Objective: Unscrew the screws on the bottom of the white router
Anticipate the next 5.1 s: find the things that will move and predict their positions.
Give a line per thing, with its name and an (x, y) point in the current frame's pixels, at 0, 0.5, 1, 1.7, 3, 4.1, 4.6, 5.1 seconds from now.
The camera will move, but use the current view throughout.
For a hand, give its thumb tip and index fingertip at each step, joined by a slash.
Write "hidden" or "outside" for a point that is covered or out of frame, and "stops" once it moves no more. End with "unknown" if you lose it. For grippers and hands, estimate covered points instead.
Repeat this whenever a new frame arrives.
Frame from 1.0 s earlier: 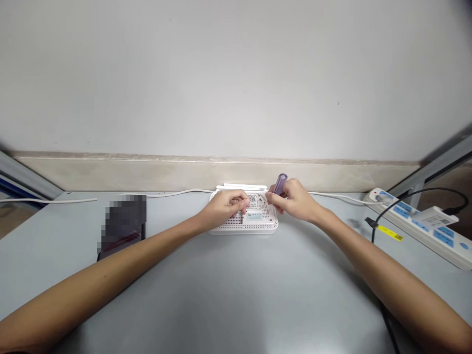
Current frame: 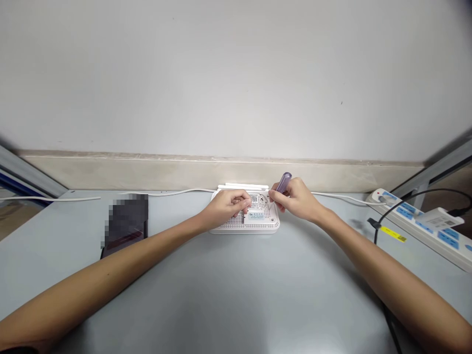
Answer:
right hand: (272, 193)/(273, 205) (271, 192)/(276, 205) (271, 191)/(277, 205) (272, 190)/(280, 204) (266, 191)/(271, 203) (267, 190)/(265, 200) stops

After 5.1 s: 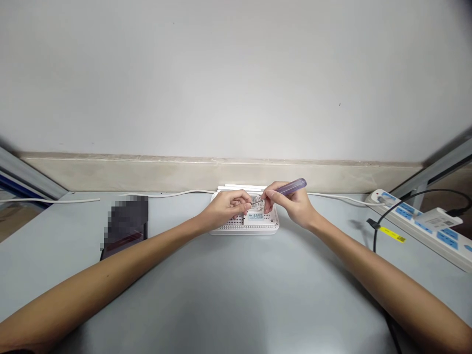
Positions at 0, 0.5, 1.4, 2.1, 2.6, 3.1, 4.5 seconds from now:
purple-handled screwdriver: (282, 191) (282, 189) (281, 189) (284, 193) (283, 196) (278, 201) (281, 202)
left hand: (253, 206)/(251, 207) (253, 208)/(251, 209) (255, 207)/(257, 199) (251, 204)/(241, 207) stops
right hand: (267, 192)/(261, 200) (267, 193)/(263, 200) (266, 195)/(266, 203) (274, 204)/(277, 214) (272, 203)/(275, 210) (268, 204)/(270, 203) (268, 205)/(274, 206)

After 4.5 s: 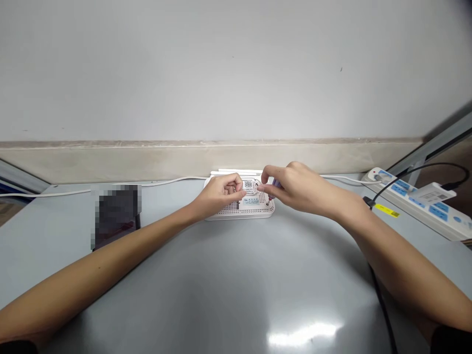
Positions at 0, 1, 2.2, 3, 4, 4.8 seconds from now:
right hand: (262, 188)/(268, 190) (270, 187)/(266, 185) (267, 183)/(270, 186) (263, 177)/(282, 194) (265, 176)/(273, 204) (283, 169)/(274, 178)

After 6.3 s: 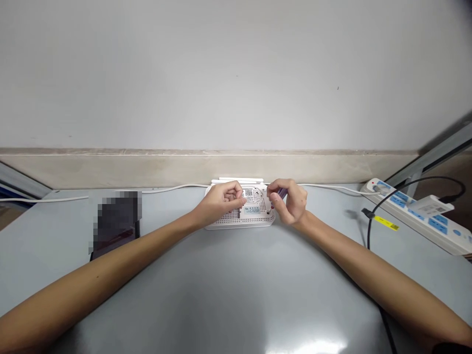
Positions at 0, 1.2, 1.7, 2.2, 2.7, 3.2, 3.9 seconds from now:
right hand: (274, 195)/(271, 193) (275, 190)/(266, 190) (274, 190)/(267, 189) (275, 187)/(268, 187) (273, 190)/(266, 189) (274, 189)/(268, 190) (276, 197)/(281, 203)

